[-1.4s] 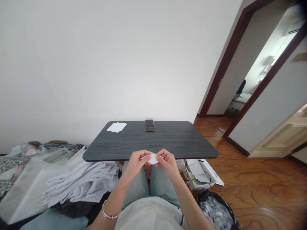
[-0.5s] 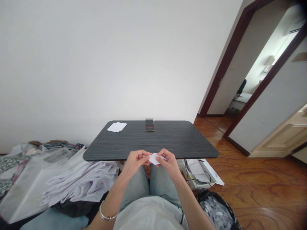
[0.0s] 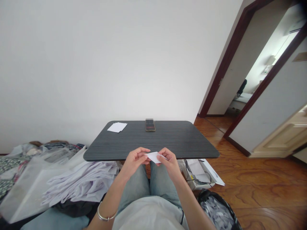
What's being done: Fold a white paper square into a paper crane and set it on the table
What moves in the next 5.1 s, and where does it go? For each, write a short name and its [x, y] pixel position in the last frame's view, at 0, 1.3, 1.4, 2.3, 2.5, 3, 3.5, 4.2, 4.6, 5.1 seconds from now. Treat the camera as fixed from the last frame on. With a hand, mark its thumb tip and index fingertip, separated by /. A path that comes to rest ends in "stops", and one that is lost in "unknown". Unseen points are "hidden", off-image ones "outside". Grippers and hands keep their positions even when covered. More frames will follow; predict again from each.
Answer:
left hand: [150, 155]/[151, 152] [151, 156]/[150, 156] [151, 157]/[149, 157] [151, 158]/[152, 160] [151, 157]/[153, 155] [155, 159]/[152, 157] [155, 158]/[153, 156] [154, 157]/[152, 156] [151, 156]/[151, 154] [149, 156]/[149, 155]
right hand: [157, 156]/[159, 157] [157, 157]/[158, 159] [157, 158]/[158, 160] [158, 160]/[158, 163] [158, 159]/[159, 162] [158, 161]/[158, 165] [158, 161]/[157, 163] stops

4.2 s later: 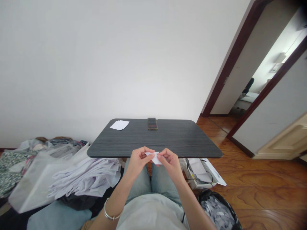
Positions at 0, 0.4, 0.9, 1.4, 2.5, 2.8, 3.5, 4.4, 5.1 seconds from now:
left hand: [157, 155]/[155, 153] [154, 154]/[154, 152] [152, 153]/[152, 153] [151, 152]/[151, 151] [151, 151]/[150, 151] [153, 152]/[150, 152] [151, 150]/[149, 152] [154, 155]/[152, 154] [151, 155]/[152, 155]

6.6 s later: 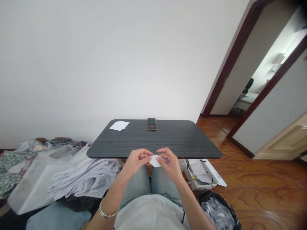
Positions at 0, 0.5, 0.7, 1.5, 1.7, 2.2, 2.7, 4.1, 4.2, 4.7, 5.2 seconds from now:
left hand: [154, 158]/[153, 156] [150, 156]/[150, 152] [149, 155]/[150, 151] [149, 159]/[152, 152] [149, 158]/[152, 152] [157, 159]/[155, 153] [155, 158]/[154, 151] [155, 156]/[154, 148] [155, 155]/[153, 148] [153, 153]/[153, 148] [152, 151]/[150, 149]
right hand: [157, 158]/[157, 153] [157, 158]/[158, 153] [158, 157]/[158, 153] [157, 157]/[157, 153] [157, 158]/[157, 153] [157, 159]/[159, 154] [158, 157]/[158, 155] [157, 158]/[158, 160] stops

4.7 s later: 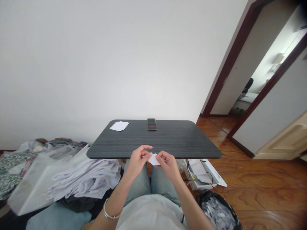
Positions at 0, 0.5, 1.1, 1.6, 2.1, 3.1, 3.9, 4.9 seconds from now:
folded white paper: [153, 160] [155, 157] [155, 157] [154, 160] [152, 162] [153, 153] [152, 155] [152, 156]
left hand: [153, 153]/[153, 149] [151, 151]/[149, 149] [147, 147]/[149, 147] [154, 153]/[152, 154] [154, 152]/[152, 153] [151, 151]/[151, 148] [151, 151]/[151, 153] [152, 152]/[151, 155]
right hand: [156, 156]/[158, 162] [158, 155]/[159, 161] [158, 155]/[160, 161] [155, 157]/[156, 162] [153, 158]/[156, 165] [161, 154]/[160, 152] [160, 158]/[159, 156] [162, 159]/[160, 160]

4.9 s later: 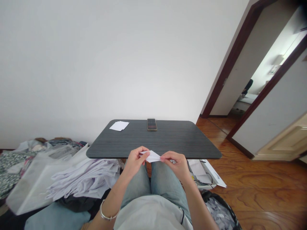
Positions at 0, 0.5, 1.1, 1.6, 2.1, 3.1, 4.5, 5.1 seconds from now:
right hand: [161, 159]/[160, 160] [162, 158]/[159, 160] [163, 157]/[160, 159] [166, 157]/[161, 161] [163, 156]/[161, 153] [157, 157]/[159, 159] [160, 156]/[157, 154] [161, 155]/[158, 154]

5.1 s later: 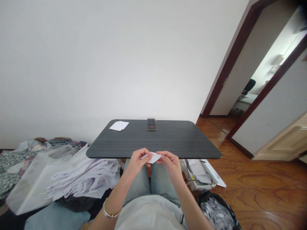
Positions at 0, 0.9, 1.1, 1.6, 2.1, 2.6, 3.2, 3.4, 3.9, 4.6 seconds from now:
right hand: [161, 155]/[157, 154] [158, 156]/[157, 156] [160, 155]/[157, 155] [162, 155]/[157, 154] [160, 156]/[158, 154] [161, 155]/[159, 155] [160, 154]/[158, 157] [160, 154]/[159, 159] stops

